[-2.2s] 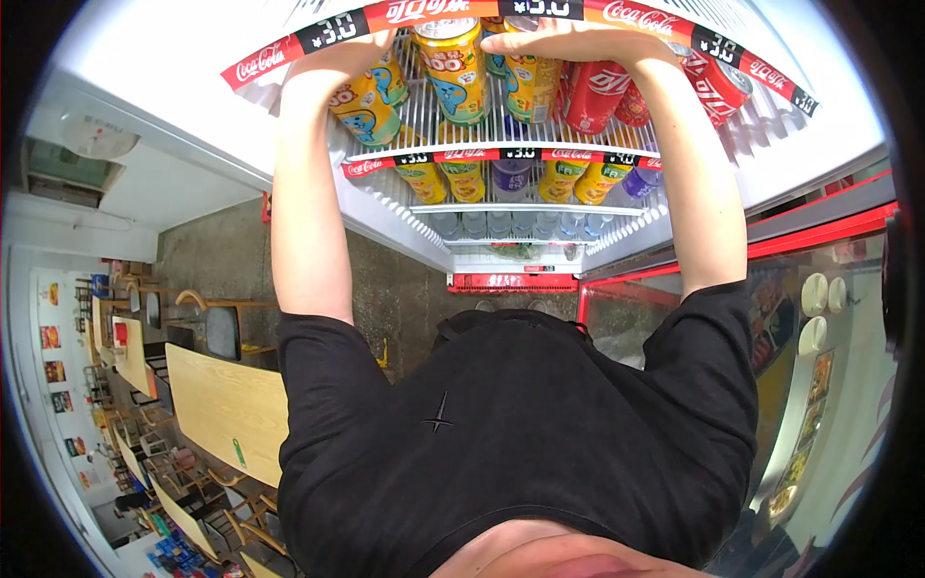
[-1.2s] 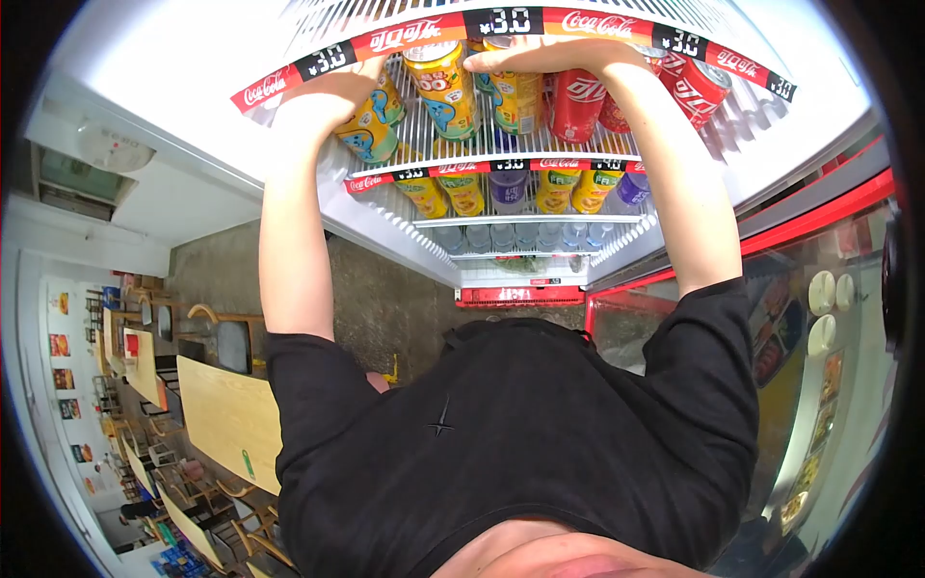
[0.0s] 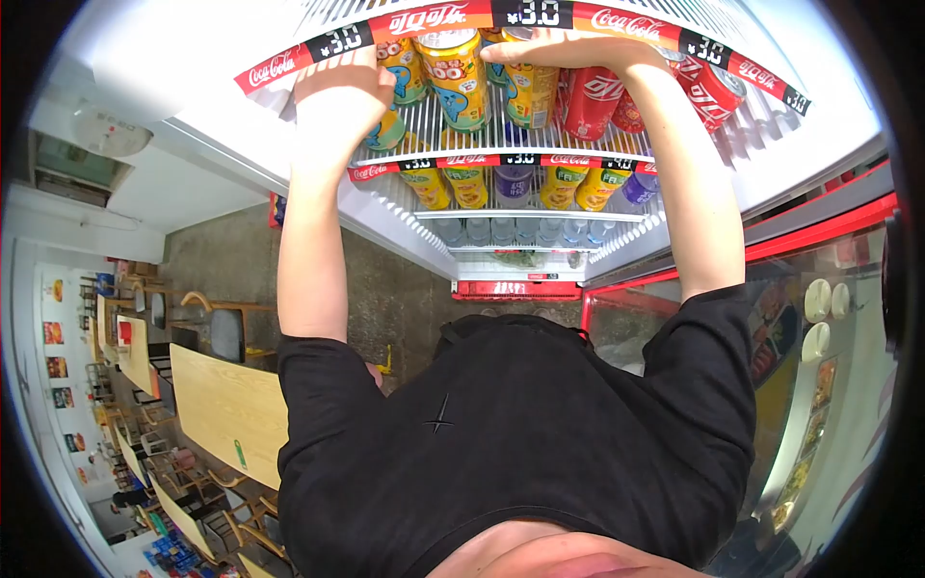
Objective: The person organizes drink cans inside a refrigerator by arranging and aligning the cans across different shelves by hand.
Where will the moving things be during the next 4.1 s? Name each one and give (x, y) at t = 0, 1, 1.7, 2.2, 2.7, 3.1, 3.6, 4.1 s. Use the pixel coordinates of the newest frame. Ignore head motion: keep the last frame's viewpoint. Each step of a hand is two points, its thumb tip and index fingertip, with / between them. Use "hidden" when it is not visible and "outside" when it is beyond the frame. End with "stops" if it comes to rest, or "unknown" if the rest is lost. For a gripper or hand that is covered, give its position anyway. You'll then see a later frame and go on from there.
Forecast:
yellow Qoo drink can: (379, 123) (365, 97) (376, 89) (375, 88) (373, 91) (370, 93) (367, 101) (389, 122)
left hand: (385, 69)/(364, 54) (396, 116)/(315, 96) (393, 126)/(311, 102) (393, 125)/(312, 100) (398, 128)/(315, 102) (407, 126)/(321, 99) (410, 132)/(315, 111) (365, 99)/(342, 80)
right hand: (496, 55)/outside (531, 32)/(527, 19) (442, 91)/(448, 33) (470, 125)/(493, 95) (498, 109)/(499, 97) (490, 126)/(499, 91) (483, 140)/(471, 134) (479, 131)/(471, 132)

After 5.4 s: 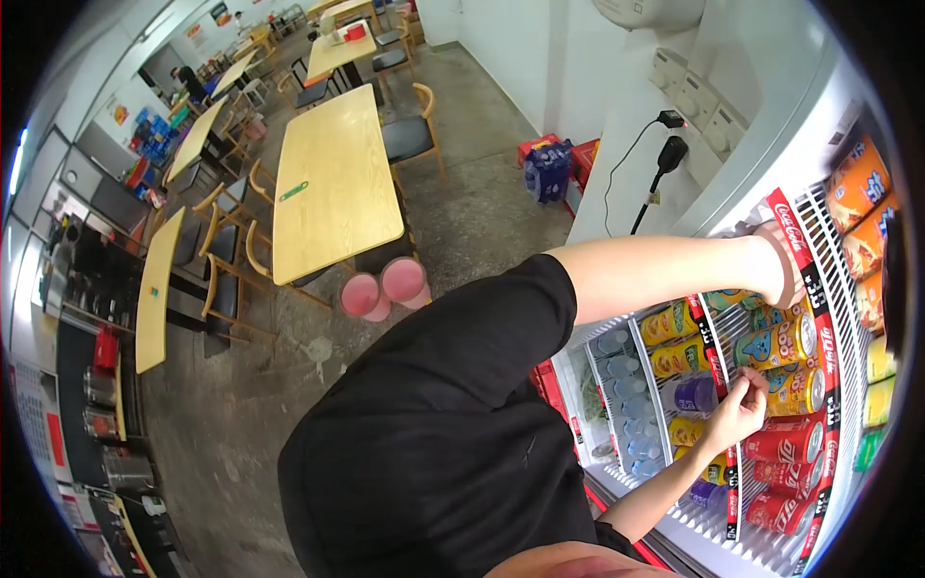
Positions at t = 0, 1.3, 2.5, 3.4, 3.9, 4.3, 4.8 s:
left hand: (798, 295)/(799, 280) (776, 286)/(782, 277) (804, 290)/(799, 283) (776, 291)/(773, 286) (770, 291)/(751, 261) (774, 279)/(757, 250) (779, 279)/(764, 248)

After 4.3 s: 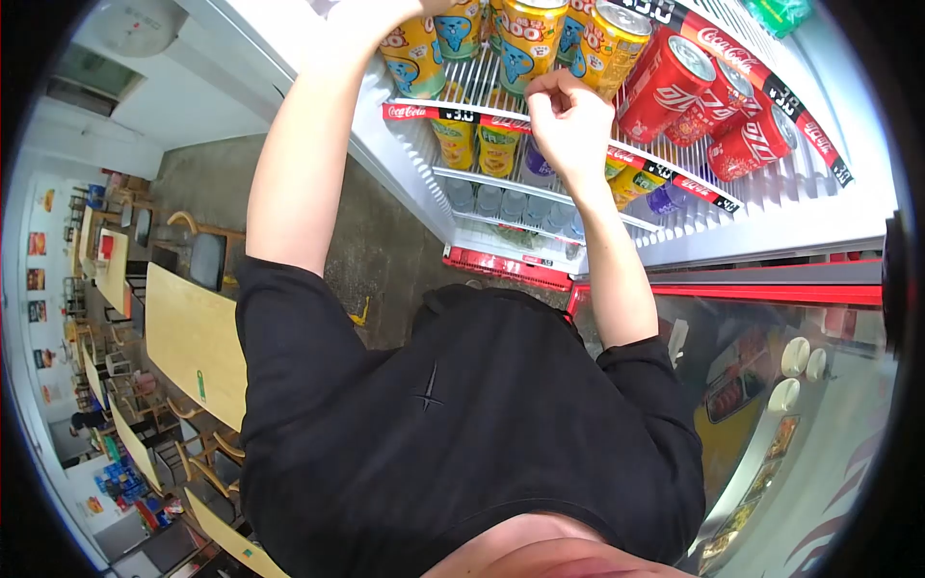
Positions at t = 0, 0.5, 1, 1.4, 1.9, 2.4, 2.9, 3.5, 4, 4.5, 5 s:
left hand: (456, 4)/(423, 8) outside outside/(445, 6) (536, 75)/outside (547, 40)/outside (570, 54)/outside (561, 53)/(497, 16) (564, 57)/(504, 13) (566, 57)/(496, 10) (551, 77)/(486, 21) (543, 82)/(485, 27)
right hand: (538, 89)/(534, 87) (537, 94)/(533, 93) (537, 87)/(537, 83) (536, 97)/(535, 91) (545, 107)/(543, 104) (653, 142)/(665, 156) (699, 144)/(705, 155) (689, 142)/(700, 156) (685, 140)/(694, 152) stops

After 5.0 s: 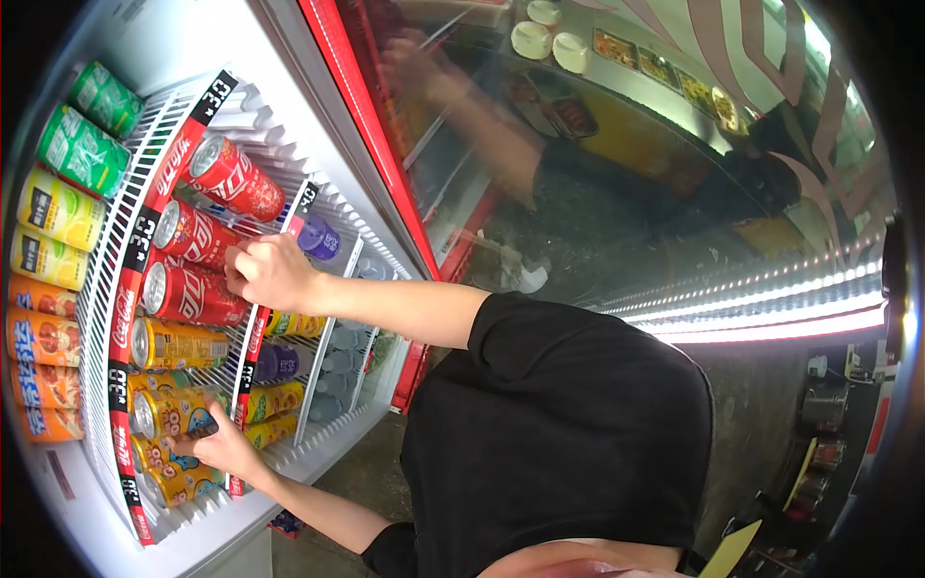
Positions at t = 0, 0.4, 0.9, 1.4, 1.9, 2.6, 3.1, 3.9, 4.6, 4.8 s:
left hand: (204, 395)/(168, 425) (206, 390)/(168, 425) (205, 390)/(168, 424) (206, 388)/(176, 422) (205, 387)/(169, 427) (207, 392)/(171, 431) (206, 389)/(172, 436) (214, 402)/(181, 442) (215, 400)/(182, 440) (214, 396)/(174, 439)

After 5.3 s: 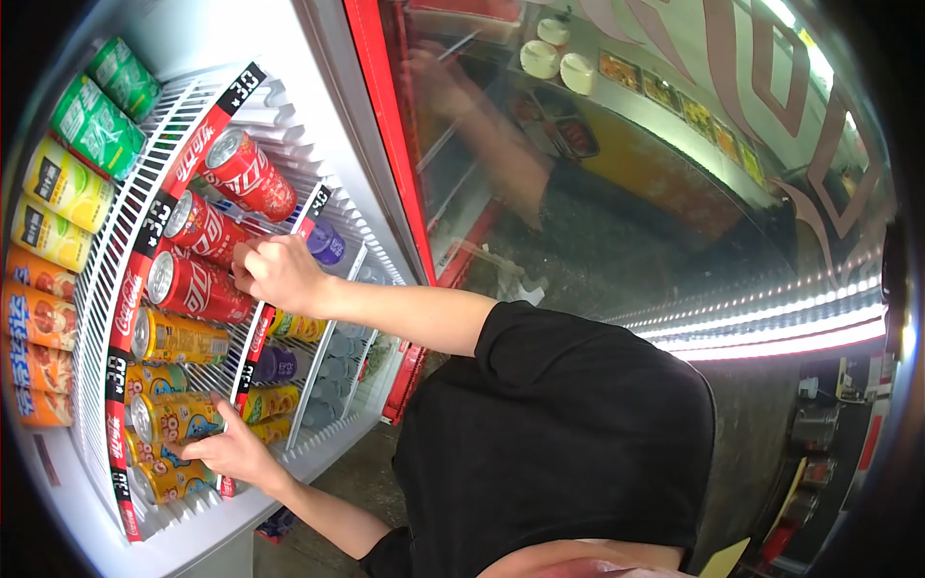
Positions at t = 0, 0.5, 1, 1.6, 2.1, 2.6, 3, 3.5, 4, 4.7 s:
yellow Qoo drink can: (175, 418) (174, 420) (173, 422) (173, 423) (173, 418) (171, 418) (171, 427) (171, 431) (172, 430) (177, 437)
left hand: (212, 395)/(168, 434) (212, 397)/(168, 437) (212, 395)/(166, 436) (216, 404)/(182, 439) (212, 405)/(173, 443) (210, 405)/(166, 450) (208, 410)/(165, 456) (208, 415)/(165, 458) (210, 417)/(167, 459) (191, 490)/(163, 490)
right hand: (243, 271)/(252, 265) (242, 273)/(247, 264) (241, 271)/(248, 265) (252, 287)/(266, 280) (234, 267)/(245, 267) stops

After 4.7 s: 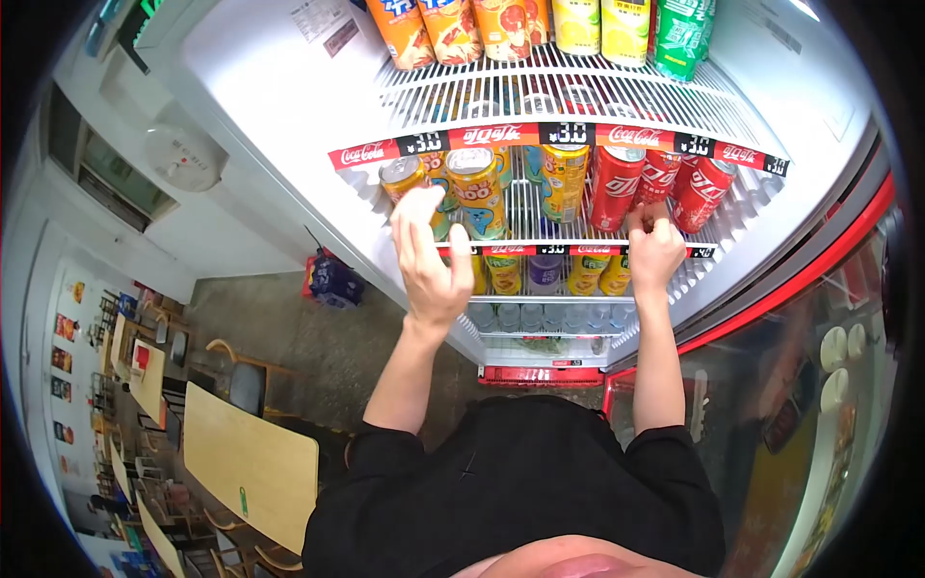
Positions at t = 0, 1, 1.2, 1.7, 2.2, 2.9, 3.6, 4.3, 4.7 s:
left hand: (452, 227)/(438, 195) (430, 180)/(417, 186) (448, 177)/(433, 185) (494, 134)/(482, 104) (491, 139)/(481, 109) (501, 143)/(491, 112) (501, 145)/(492, 114) unknown

